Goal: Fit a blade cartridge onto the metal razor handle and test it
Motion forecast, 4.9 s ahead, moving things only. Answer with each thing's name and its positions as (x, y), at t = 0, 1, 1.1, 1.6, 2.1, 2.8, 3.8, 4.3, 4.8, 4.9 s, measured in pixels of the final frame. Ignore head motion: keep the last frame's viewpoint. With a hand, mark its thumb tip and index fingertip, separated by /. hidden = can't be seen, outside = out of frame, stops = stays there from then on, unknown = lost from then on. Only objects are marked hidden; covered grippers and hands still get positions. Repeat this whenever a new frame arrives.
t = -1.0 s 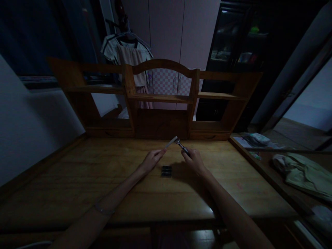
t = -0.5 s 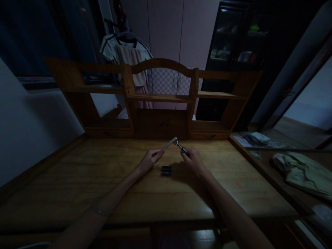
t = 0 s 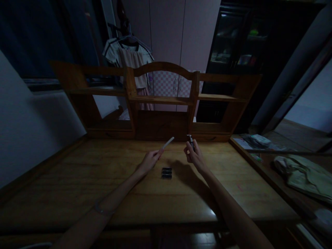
white toothbrush: (162, 149) (162, 154) (162, 152) (167, 153) (166, 154) (162, 151) (167, 154) (163, 152) (165, 152) (167, 154)
metal razor handle: (191, 144) (185, 158) (187, 156) (188, 153) (188, 154) (189, 154) (186, 157) stops
left hand: (162, 150)/(159, 159) (165, 154)/(163, 157) (165, 154)/(164, 158) (166, 155)/(166, 159) (167, 155)/(166, 160) (165, 154)/(164, 158) (167, 155)/(166, 159) (166, 154)/(165, 158) (167, 154)/(168, 158) (167, 155)/(168, 159)
right hand: (188, 144)/(188, 146) (182, 152)/(182, 161) (183, 151)/(183, 160) (184, 151)/(188, 158) (183, 151)/(188, 159) (184, 151)/(190, 159) (182, 152)/(187, 162) stops

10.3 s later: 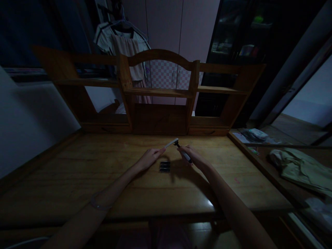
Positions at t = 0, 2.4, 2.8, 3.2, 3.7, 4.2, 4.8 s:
white toothbrush: (164, 147) hidden (160, 145) (151, 147) (136, 171) (136, 174) (171, 153)
metal razor handle: (184, 153) (186, 150) (187, 150) (189, 148) (191, 148) (189, 148) (187, 154)
right hand: (178, 148)/(183, 157) (180, 146)/(185, 154) (181, 145)/(187, 154) (185, 143)/(190, 153) (188, 143)/(191, 150) (189, 143)/(191, 149) (182, 150)/(184, 155)

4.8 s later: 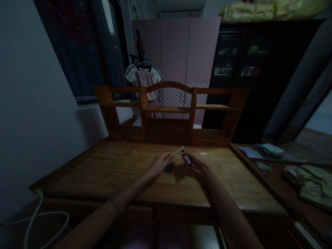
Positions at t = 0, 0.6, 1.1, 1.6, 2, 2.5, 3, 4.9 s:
white toothbrush: (173, 154) (172, 152) (174, 153) (169, 150) (173, 152) (173, 148) (170, 147) (146, 169)
left hand: (172, 155)/(172, 160) (173, 153)/(171, 159) (172, 153)/(170, 159) (171, 151)/(169, 156) (171, 151)/(168, 157) (173, 149)/(170, 155) (171, 149)/(169, 155) (148, 167)/(147, 170)

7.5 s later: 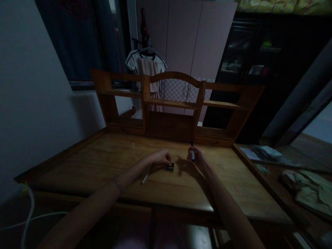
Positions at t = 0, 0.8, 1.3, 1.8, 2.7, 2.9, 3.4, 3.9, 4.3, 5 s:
dark blade cartridge: (170, 167) (168, 146) (170, 148) (170, 149) stops
left hand: (171, 165)/(170, 164) (169, 146)/(169, 147) (169, 149)/(171, 148) stops

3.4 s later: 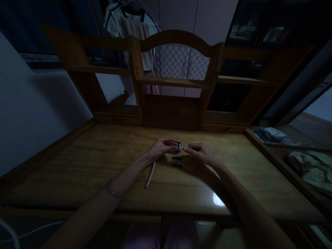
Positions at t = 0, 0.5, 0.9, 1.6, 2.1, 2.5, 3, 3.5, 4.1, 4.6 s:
white toothbrush: (152, 171) (152, 171) (152, 171) (152, 171) (152, 171) (152, 171) (152, 171) (152, 171) (152, 171) (159, 169)
metal razor handle: (188, 149) (188, 148) (189, 147) (188, 146) (188, 147) (188, 147) (188, 148) (188, 148) (201, 136) (207, 138)
dark blade cartridge: (178, 147) (179, 147) (178, 145) (176, 145) (177, 144) (177, 144) (178, 144) (177, 144) (197, 130) (203, 132)
left hand: (178, 149)/(180, 142) (178, 147)/(181, 142) (177, 144)/(179, 140) (176, 145)/(178, 141) (176, 144)/(178, 141) (176, 144)/(178, 141) (176, 144)/(179, 142) (176, 145)/(178, 143) (169, 138)/(168, 138) (160, 170)/(164, 165)
right hand: (185, 149)/(191, 156) (186, 148)/(192, 156) (186, 150)/(190, 152) (186, 150)/(187, 150) (186, 150)/(188, 151) (186, 150)/(188, 152) (186, 150)/(188, 152) (186, 151)/(188, 153) (199, 139)/(198, 138) (204, 140)/(204, 139)

